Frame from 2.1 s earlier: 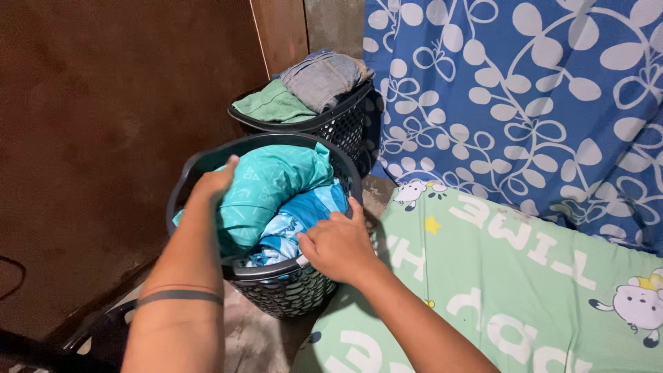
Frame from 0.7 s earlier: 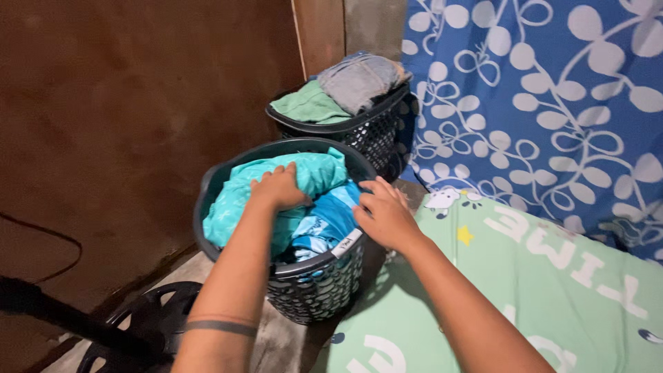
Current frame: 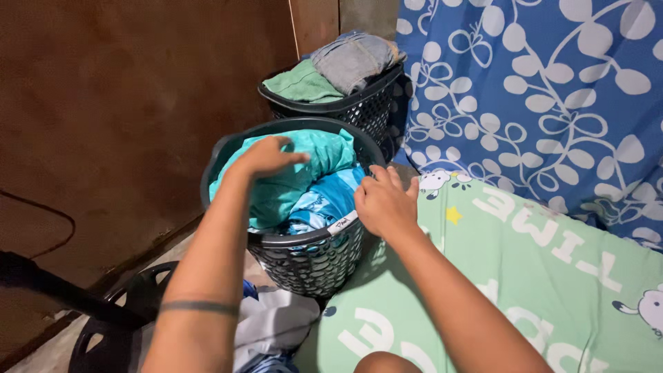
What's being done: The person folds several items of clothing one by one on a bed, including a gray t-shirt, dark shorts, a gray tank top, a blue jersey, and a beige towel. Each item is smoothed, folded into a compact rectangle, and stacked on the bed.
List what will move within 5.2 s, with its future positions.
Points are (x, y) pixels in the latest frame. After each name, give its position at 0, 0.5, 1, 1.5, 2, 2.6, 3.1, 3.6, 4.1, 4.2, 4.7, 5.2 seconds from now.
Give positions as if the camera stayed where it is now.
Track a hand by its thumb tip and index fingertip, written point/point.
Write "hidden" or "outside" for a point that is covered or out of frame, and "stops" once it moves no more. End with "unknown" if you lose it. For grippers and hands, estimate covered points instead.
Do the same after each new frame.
black laundry basket with teal and blue laundry: (298, 207) (306, 203) (309, 202) (314, 208) (313, 203) (307, 198) (312, 203) (302, 197) (303, 201) (302, 202) (304, 205) (288, 216)
gray t-shirt with black logo: hidden hidden hidden hidden hidden hidden hidden (176, 303) (197, 280) (203, 279) (217, 251) (376, 248)
dark navy shorts: hidden hidden hidden hidden hidden hidden hidden (222, 262) (224, 295) stops
left hand: (310, 164)/(291, 144) (306, 176)/(275, 154) (308, 180)/(285, 158) (313, 192)/(290, 161) (320, 193)/(289, 154) (288, 145)/(284, 145) (268, 193)/(265, 188) (296, 285)/(275, 277) (259, 266)/(240, 253) (260, 280)/(238, 270) (193, 198)/(187, 214) (428, 151)/(427, 149)
right hand: (361, 190)/(365, 187) (330, 237)/(362, 208) (331, 230)/(359, 199) (331, 236)/(361, 208) (311, 242)/(338, 211) (309, 225)/(305, 203) (297, 231)/(291, 202) (294, 238)/(282, 207) (296, 241)/(289, 207) (297, 230)/(289, 208) (287, 242)/(285, 211) (388, 250)/(396, 199)

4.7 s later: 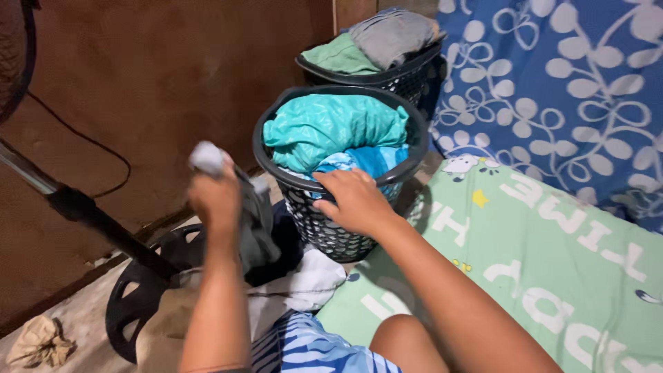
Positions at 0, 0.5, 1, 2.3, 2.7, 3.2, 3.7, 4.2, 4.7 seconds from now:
black laundry basket with teal and blue laundry: (340, 168) (326, 174) (326, 174) (326, 174) (326, 174) (305, 167) (313, 172) (268, 154) (242, 143)
gray t-shirt with black logo: (247, 212) (418, 204) outside outside (653, 338) (629, 367) (537, 269) (505, 258) (491, 265)
left hand: (227, 159)/(220, 175) (483, 107)/(479, 107) (656, 74)/(648, 57) (484, 135)/(486, 135) (472, 206)/(455, 209) (371, 181)/(370, 198) (321, 188)/(342, 167) (303, 160)/(326, 157) (299, 136)/(313, 143)
right hand: (318, 205)/(318, 175) (418, 217)/(430, 168) outside outside outside outside (525, 133)/(511, 117) (491, 168)/(477, 153) (460, 180)/(450, 172)

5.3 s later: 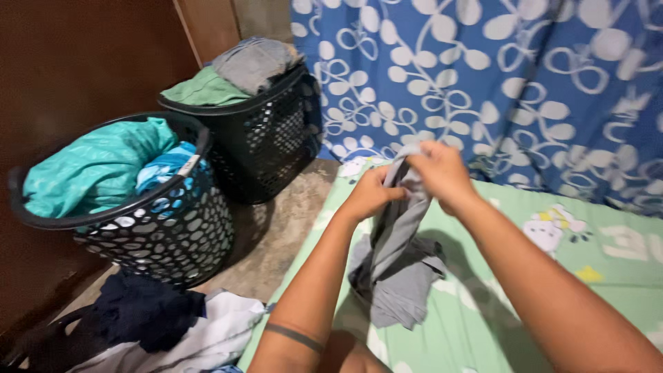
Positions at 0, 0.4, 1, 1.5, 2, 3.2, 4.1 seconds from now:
gray t-shirt with black logo: (399, 243) (473, 217) (501, 229) (502, 243) (489, 251) (476, 273) (468, 229)
left hand: (406, 195)/(408, 178) (389, 231)/(390, 216) (388, 182)/(375, 157) (347, 161)/(346, 162) (324, 155)/(325, 156) (517, 189)/(517, 152) (375, 145)/(386, 117)
right hand: (410, 156)/(405, 158) (629, 91)/(632, 84) outside outside outside (560, 185)/(533, 176) (592, 199)/(556, 194)

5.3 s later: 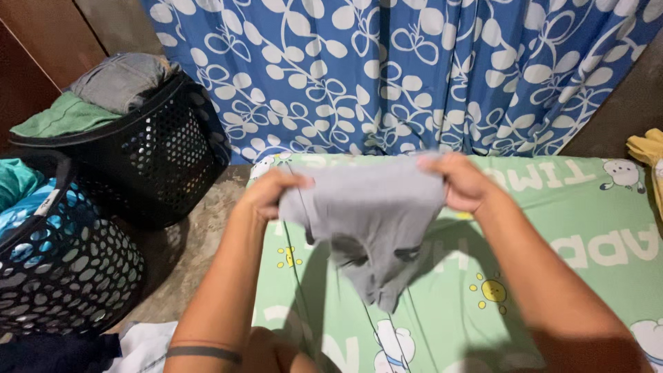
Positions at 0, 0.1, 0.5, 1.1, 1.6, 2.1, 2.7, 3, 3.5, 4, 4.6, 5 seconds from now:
gray t-shirt with black logo: (368, 212) (373, 193) (377, 205) (378, 199) (362, 195) (394, 203) (376, 248) (375, 239) (375, 266) (371, 262) (368, 265) (367, 270)
left hand: (309, 181)/(319, 174) (288, 150)/(298, 144) (309, 157)/(318, 162) (320, 133)/(321, 135) (346, 155)/(350, 134) (331, 147)/(326, 146) (344, 189)/(341, 185) (344, 180)/(342, 174) (339, 274)/(344, 268) (376, 285)/(371, 256) (332, 283)/(328, 259) (326, 235)/(317, 234)
right hand: (423, 159)/(406, 161) (448, 143)/(421, 143) (442, 166)/(421, 160) (434, 134)/(450, 114) (424, 160)/(427, 132) (448, 144)/(465, 132) (410, 187)/(418, 178) (413, 184)/(419, 175) (437, 279)/(425, 271) (390, 263)/(386, 243) (382, 276)/(385, 253) (379, 261)/(385, 239)

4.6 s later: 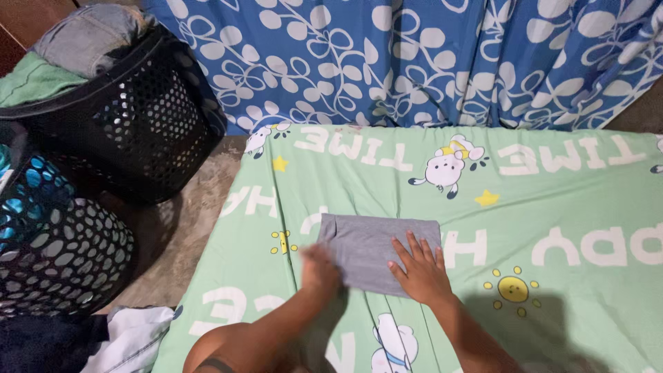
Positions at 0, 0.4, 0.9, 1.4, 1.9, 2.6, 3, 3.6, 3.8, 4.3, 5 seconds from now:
gray t-shirt with black logo: (375, 253) (375, 256) (375, 256) (383, 259) (373, 263) (376, 265) (395, 242) (393, 245) (396, 234) (376, 240) (321, 197)
left hand: (335, 271)/(332, 245) (330, 219)/(321, 217) (321, 219)/(318, 216) (348, 247)/(332, 223) (380, 284)/(387, 297) (392, 275)/(391, 275) (369, 236)/(365, 229) (367, 236)/(348, 184) (371, 235)/(362, 197) (343, 202)/(340, 200) (312, 189)/(299, 175)
right hand: (391, 266)/(395, 240) (387, 250)/(395, 225) (389, 247)/(400, 226) (407, 259)/(417, 237) (375, 247)/(376, 222) (382, 251)/(394, 231) (421, 206)/(415, 203) (422, 219)/(418, 181) (424, 226)/(424, 193) (407, 195)/(410, 188) (334, 195)/(341, 176)

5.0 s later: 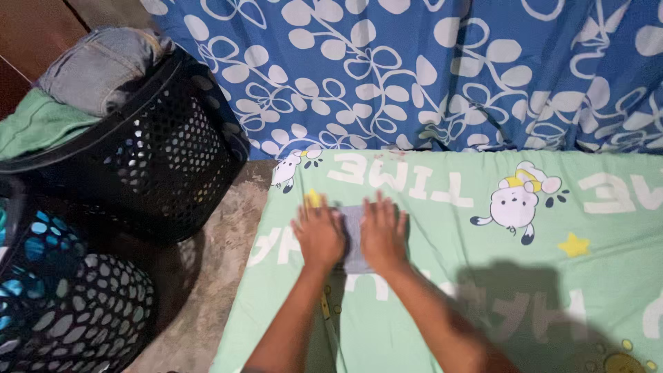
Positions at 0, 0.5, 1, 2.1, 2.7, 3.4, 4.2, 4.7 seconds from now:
gray t-shirt with black logo: (354, 238) (327, 250) (327, 250) (327, 250) (327, 250) (327, 250) (327, 250) hidden
dark navy shorts: outside outside outside (449, 258) (424, 370) outside (451, 281) (459, 310)
left hand: (335, 218)/(319, 200) (287, 253)/(271, 238) (145, 350)/(99, 352) (357, 256)/(335, 242) (431, 280)/(439, 270) (407, 284)/(410, 299) (327, 211)/(322, 218) (256, 164)/(248, 153)
right hand: (361, 224)/(369, 201) (320, 249)/(319, 228) (166, 340)/(163, 317) (429, 219)/(399, 196) (494, 267)/(467, 242) (499, 290)/(530, 285) (588, 259)/(583, 249) outside

